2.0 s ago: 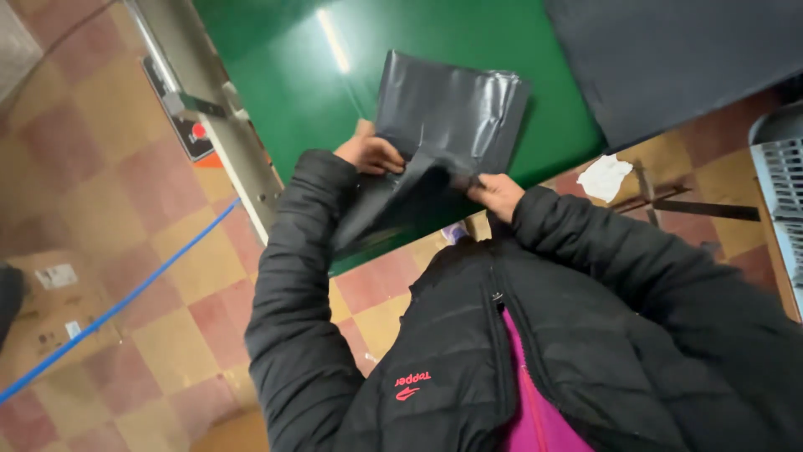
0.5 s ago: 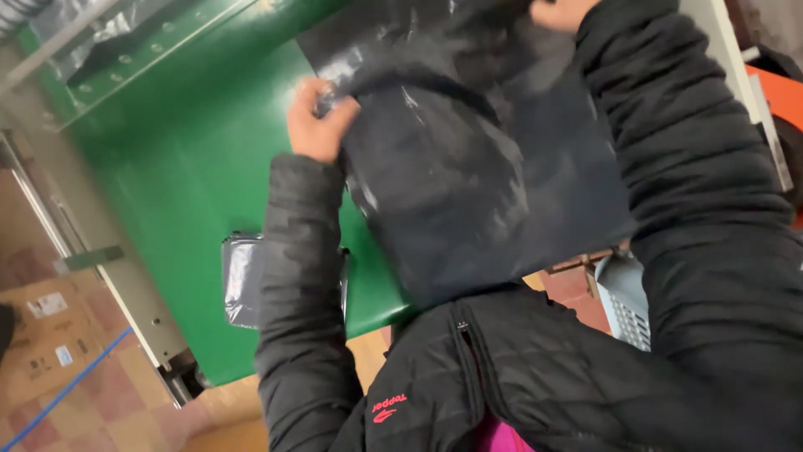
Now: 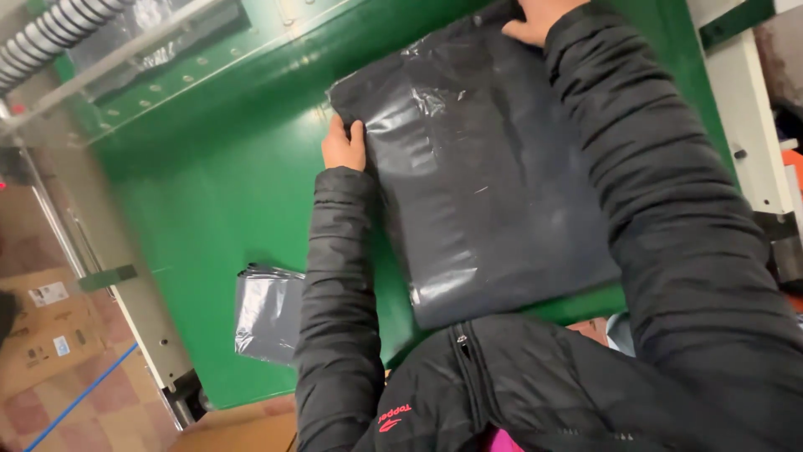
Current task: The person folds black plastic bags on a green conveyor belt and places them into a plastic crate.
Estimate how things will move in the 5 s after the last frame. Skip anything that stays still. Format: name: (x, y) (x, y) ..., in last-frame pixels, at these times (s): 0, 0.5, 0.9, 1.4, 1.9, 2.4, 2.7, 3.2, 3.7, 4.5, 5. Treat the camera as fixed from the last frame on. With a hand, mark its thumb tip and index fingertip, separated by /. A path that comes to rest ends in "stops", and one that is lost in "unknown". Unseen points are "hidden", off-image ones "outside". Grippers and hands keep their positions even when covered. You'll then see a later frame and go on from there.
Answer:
black plastic bag bundle: (271, 314) (271, 314) (271, 314) (271, 314) (271, 314) (271, 314) (271, 314) hidden hidden (444, 430) hidden
black plastic bag bundle: (477, 169) (471, 182) (513, 226) (523, 243) (531, 246) (544, 244) (561, 260) (340, 317) (335, 298) outside outside
left hand: (359, 122)/(349, 114) (374, 171)/(418, 159) (352, 223)/(389, 203) (468, 332)/(468, 316) (486, 230)/(490, 249) (490, 213)/(467, 206) (494, 283)/(483, 274) (267, 315)/(256, 319) (304, 290)/(262, 274) outside outside

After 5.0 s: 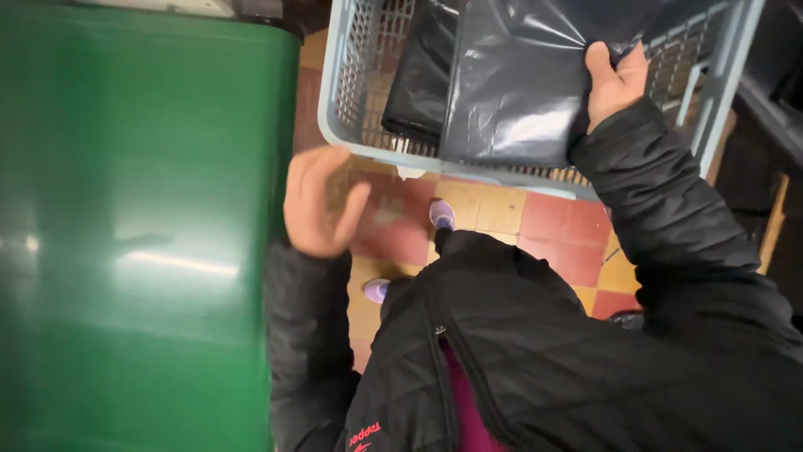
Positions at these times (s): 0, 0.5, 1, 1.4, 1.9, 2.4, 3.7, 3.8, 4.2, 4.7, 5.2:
black plastic bag bundle: (533, 75) (471, 64) (444, 61) (359, 114) (359, 114) hidden hidden hidden hidden hidden hidden
black plastic bag bundle: hidden hidden hidden outside outside outside (103, 29) stops
left hand: (361, 179)/(341, 147) (417, 111)/(403, 95) (414, 123)/(410, 113) (294, 221)/(306, 212) (140, 320)/(153, 297) outside/(3, 372) (24, 341)/(32, 349) (39, 337)/(43, 346) outside outside outside
right hand: (578, 44)/(578, 39) (509, 61)/(522, 48) (435, 90)/(427, 30) (383, 80)/(374, 35) (261, 96)/(252, 106) outside (132, 158)/(144, 152) (134, 151)/(146, 146) outside outside (112, 165)/(95, 168)

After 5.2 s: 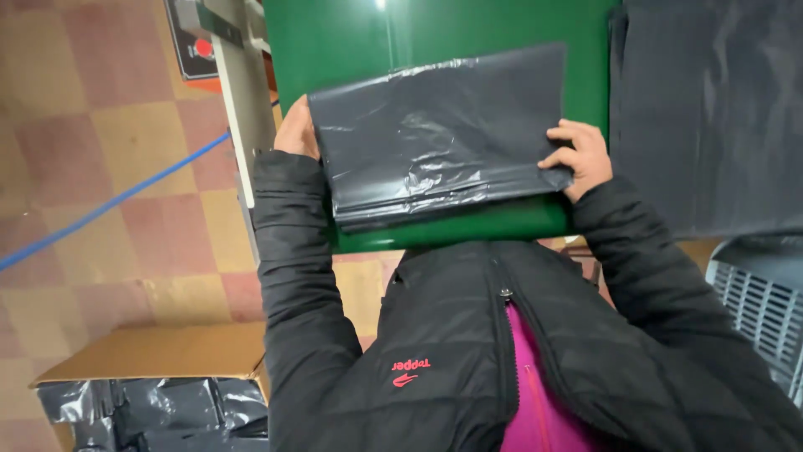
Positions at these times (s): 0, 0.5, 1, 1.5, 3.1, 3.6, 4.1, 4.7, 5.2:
black plastic bag bundle: (442, 136) (473, 117) (489, 134) (478, 119) (403, 75) stops
black plastic bag bundle: (713, 113) (713, 113) (713, 113) (713, 113) outside outside (678, 4) (675, 21) (679, 37)
left hand: (299, 103)/(318, 85) (386, 209)/(386, 195) (402, 91)/(425, 131) (449, 92)/(433, 54) outside outside (615, 90)/(631, 47) (602, 115)/(596, 111) (624, 1)/(603, 8)
right hand: (552, 169)/(546, 163) (474, 213)/(458, 167) (503, 188)/(494, 186) (537, 176)/(515, 180) unknown

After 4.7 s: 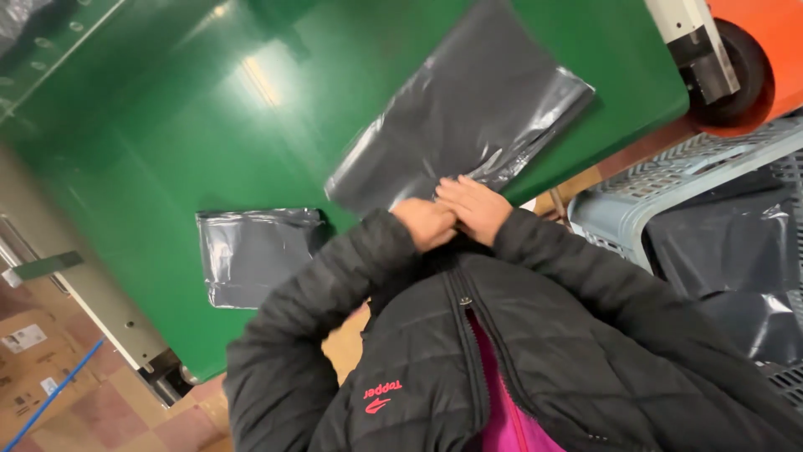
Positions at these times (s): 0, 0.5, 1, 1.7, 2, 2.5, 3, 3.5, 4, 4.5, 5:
black plastic bag bundle: (257, 257) (257, 257) (257, 257) (264, 287) (268, 302) (274, 329) hidden hidden hidden hidden hidden
black plastic bag bundle: (464, 119) (484, 119) (530, 138) (274, 222) (255, 231) (286, 365) (548, 379) (697, 351) (691, 325) hidden hidden
left hand: (444, 216)/(440, 211) (414, 118)/(407, 119) (453, 172)/(442, 160) (220, 214)/(202, 218) (238, 206)/(185, 196) (255, 314)/(240, 307) outside (470, 397)/(476, 390) (387, 360)/(385, 349) (304, 324)/(306, 314) (247, 299)/(264, 285)
right hand: (456, 220)/(439, 196) (537, 154)/(519, 147) (561, 156)/(580, 143) (327, 212)/(331, 177) (293, 289)/(262, 256) (303, 330)/(287, 284) (622, 422)/(645, 415) (743, 382)/(752, 384) (741, 354)/(795, 357) (493, 318)/(494, 288) (509, 188)/(496, 179)

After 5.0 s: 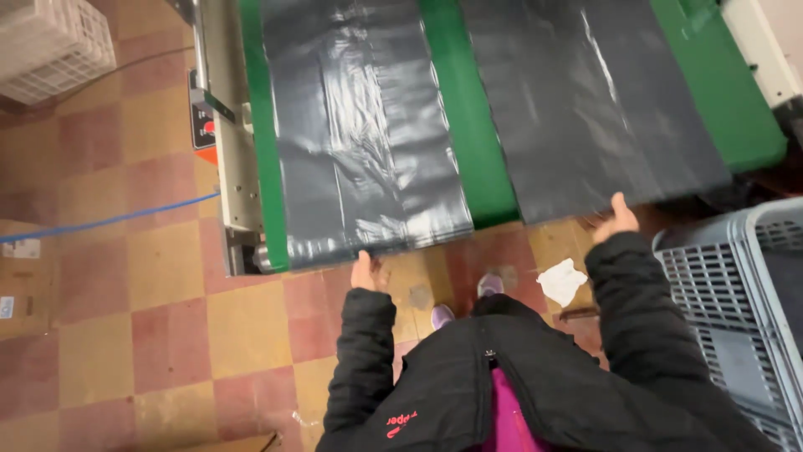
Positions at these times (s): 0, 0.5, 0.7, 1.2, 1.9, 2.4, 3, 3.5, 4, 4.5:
black plastic bag bundle: (364, 126) (351, 73) (353, 77) (359, 65) (400, 72) (393, 49) (401, 77) (410, 122) (445, 142) (446, 141)
black plastic bag bundle: (590, 100) (564, 17) outside stops
left hand: (363, 252)/(376, 248) (323, 127)/(325, 117) (311, 27)/(318, 31) (306, 169)/(280, 173) (332, 170)/(325, 179) (348, 153)/(327, 155) (362, 65)/(376, 66) (309, 132)/(319, 124) (412, 235)/(408, 227) (382, 138)/(374, 145)
right hand: (622, 192)/(604, 192) outside (477, 60)/(455, 79) (458, 140)/(455, 144) outside outside outside (492, 140)/(484, 135) (433, 216)/(414, 192) (484, 158)/(459, 165)

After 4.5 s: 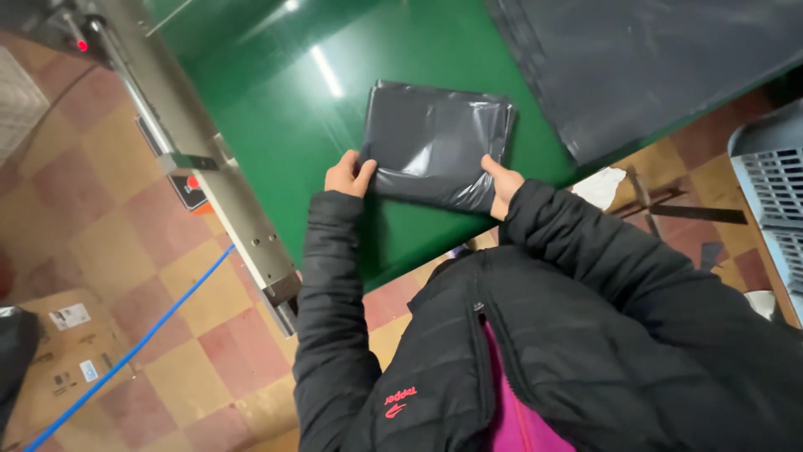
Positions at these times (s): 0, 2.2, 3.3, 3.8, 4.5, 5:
black plastic bag bundle: (437, 146) (345, 170) (345, 170) (345, 170) (345, 170) hidden
black plastic bag bundle: (640, 63) outside outside outside (519, 52) (339, 134)
left hand: (366, 160)/(359, 167) outside (561, 95)/(555, 94) (499, 3)/(483, 15) (428, 106)/(413, 93) (294, 138)/(276, 144)

